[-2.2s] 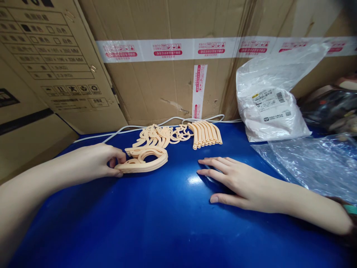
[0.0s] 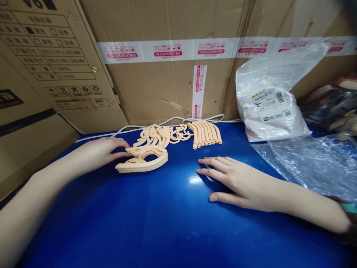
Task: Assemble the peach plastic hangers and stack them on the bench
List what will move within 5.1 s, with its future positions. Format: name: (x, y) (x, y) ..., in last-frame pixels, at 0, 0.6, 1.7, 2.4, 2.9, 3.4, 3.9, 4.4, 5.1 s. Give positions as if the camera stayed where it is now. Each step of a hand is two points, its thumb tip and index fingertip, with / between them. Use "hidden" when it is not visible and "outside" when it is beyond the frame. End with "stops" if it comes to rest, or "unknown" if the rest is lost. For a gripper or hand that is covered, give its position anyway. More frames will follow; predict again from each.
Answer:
peach plastic hanger hook: hidden hidden hidden hidden hidden hidden hidden (180, 114) (211, 163)
left hand: (132, 153)/(130, 152) (127, 153)/(129, 151) (128, 151)/(128, 151) (192, 194)/(195, 169) (192, 199)/(193, 170) (191, 200)/(192, 171) (192, 199)/(192, 171) (191, 200)/(193, 171) (204, 175)/(204, 164)
right hand: (211, 200)/(197, 173) (211, 200)/(198, 174) (211, 200)/(198, 173) (210, 199)/(197, 169) (209, 197)/(196, 170) (187, 133)/(188, 134) (178, 130)/(182, 134) (186, 114)/(190, 122) (208, 158)/(209, 159)

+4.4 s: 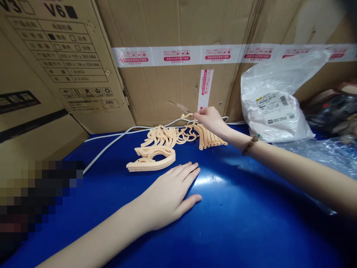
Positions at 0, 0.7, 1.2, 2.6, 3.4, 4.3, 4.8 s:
peach plastic hanger hook: (189, 115) (221, 163) (215, 166) (221, 158) hidden (228, 148) (219, 154)
curved peach hanger arm: hidden hidden hidden hidden hidden (157, 198) (197, 195)
left hand: (202, 197)/(202, 170) (218, 173)/(215, 163) (225, 195)/(228, 192) (212, 200)/(227, 191) (213, 201)/(221, 197) (218, 207)/(219, 193) (206, 196)/(199, 197)
right hand: (194, 116)/(197, 123) (218, 157)/(219, 159) (219, 166)/(221, 169) (216, 176)/(223, 183) unknown

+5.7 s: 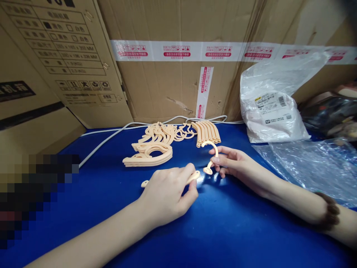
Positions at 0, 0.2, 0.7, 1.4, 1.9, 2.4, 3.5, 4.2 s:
peach plastic hanger hook: (215, 147) (215, 147) (214, 149) (220, 146) (222, 147) (212, 149) (194, 147) (194, 149)
curved peach hanger arm: (187, 179) (188, 176) (185, 175) (177, 174) (176, 176) (196, 185) (174, 195) (174, 194)
curved peach hanger arm: hidden hidden hidden hidden hidden hidden (224, 122) (210, 171)
left hand: (193, 181)/(190, 186) (195, 179)/(194, 184) (201, 182)/(205, 179) (201, 183)/(205, 173) (196, 182)/(202, 172) (202, 184)/(206, 181) (197, 167)/(201, 167) (195, 164)/(203, 166)
right hand: (212, 160)/(208, 155) (212, 160)/(209, 151) (211, 162)/(208, 151) (216, 160)/(218, 149) (215, 160)/(220, 149) (218, 158)/(214, 148) (220, 125)/(218, 125) (216, 174)/(207, 170)

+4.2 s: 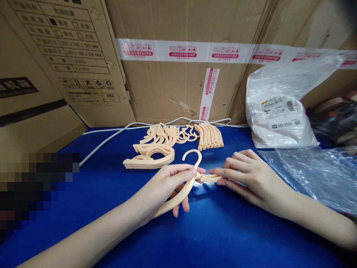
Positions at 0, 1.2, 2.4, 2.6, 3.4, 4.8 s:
peach plastic hanger hook: (199, 153) (198, 156) (201, 155) (201, 156) (204, 158) (203, 160)
curved peach hanger arm: (176, 201) (173, 207) (176, 205) (176, 206) (180, 207) (184, 207)
curved peach hanger arm: (215, 178) (217, 186) (217, 187) (217, 187) (222, 186) (209, 163)
left hand: (199, 170)/(207, 172) (201, 175)/(209, 179) (202, 176)/(209, 176) (202, 176)/(209, 175) (204, 181)/(210, 194) (204, 183)/(204, 203)
right hand: (222, 181)/(211, 176) (222, 190)/(216, 182) (223, 192)/(222, 188) (223, 192)/(220, 187) (225, 191)/(218, 183) (221, 197)/(204, 179)

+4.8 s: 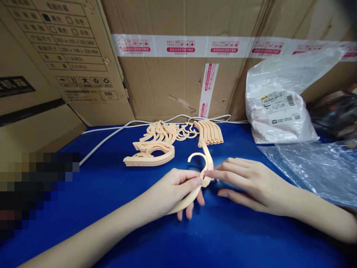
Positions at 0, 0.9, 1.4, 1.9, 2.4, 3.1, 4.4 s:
peach plastic hanger hook: (203, 156) (203, 158) (213, 150) (213, 157) (211, 162) stops
curved peach hanger arm: (185, 203) (199, 196) (213, 193) (215, 188) (217, 184) (218, 182) (216, 180)
curved peach hanger arm: (209, 159) (209, 159) (219, 148) (218, 155) stops
left hand: (204, 179)/(204, 198) (215, 208)/(216, 196) (213, 204)/(217, 193) (204, 193)/(205, 190) (198, 187)/(207, 185) (198, 184)/(203, 183) (201, 185)/(207, 184)
right hand: (222, 192)/(204, 175) (219, 191)/(207, 178) (226, 162)/(228, 163) (227, 164)/(219, 157) (226, 162)/(215, 159) (225, 160)/(216, 159) (215, 183)/(215, 182)

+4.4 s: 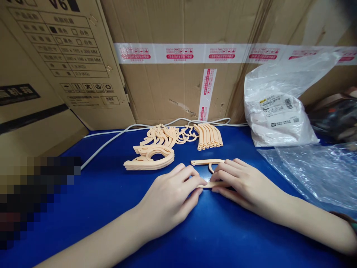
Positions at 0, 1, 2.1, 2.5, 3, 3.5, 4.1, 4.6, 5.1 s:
peach plastic hanger hook: (211, 165) (215, 163) (221, 162) (220, 161) (221, 159) (223, 160) (220, 162) (218, 164) (217, 164)
curved peach hanger arm: (215, 185) (212, 184) (213, 188) (214, 188) (214, 186) (219, 189) (215, 190) (215, 192) (212, 193)
curved peach hanger arm: (215, 161) (220, 159) (226, 157) (226, 157) (227, 155) (230, 156) (227, 157) (224, 160) (222, 159)
small peach hanger end clip: hidden hidden hidden hidden hidden (166, 114) (189, 182) (192, 200) (192, 190)
left hand: (200, 189)/(206, 188) (182, 130)/(179, 131) (186, 129)/(181, 129) (176, 124)/(168, 121) (168, 132)/(161, 131) (168, 116)/(167, 116) (199, 184)/(185, 179) (203, 207)/(189, 193) (197, 194)/(191, 196)
right hand: (214, 187)/(214, 187) (217, 187)/(214, 191) (218, 193)/(216, 193) (219, 191)/(216, 192) (220, 189)/(216, 189) (217, 197)/(212, 185) (215, 195)/(216, 193) (214, 196)/(217, 196) (215, 197)/(215, 196)

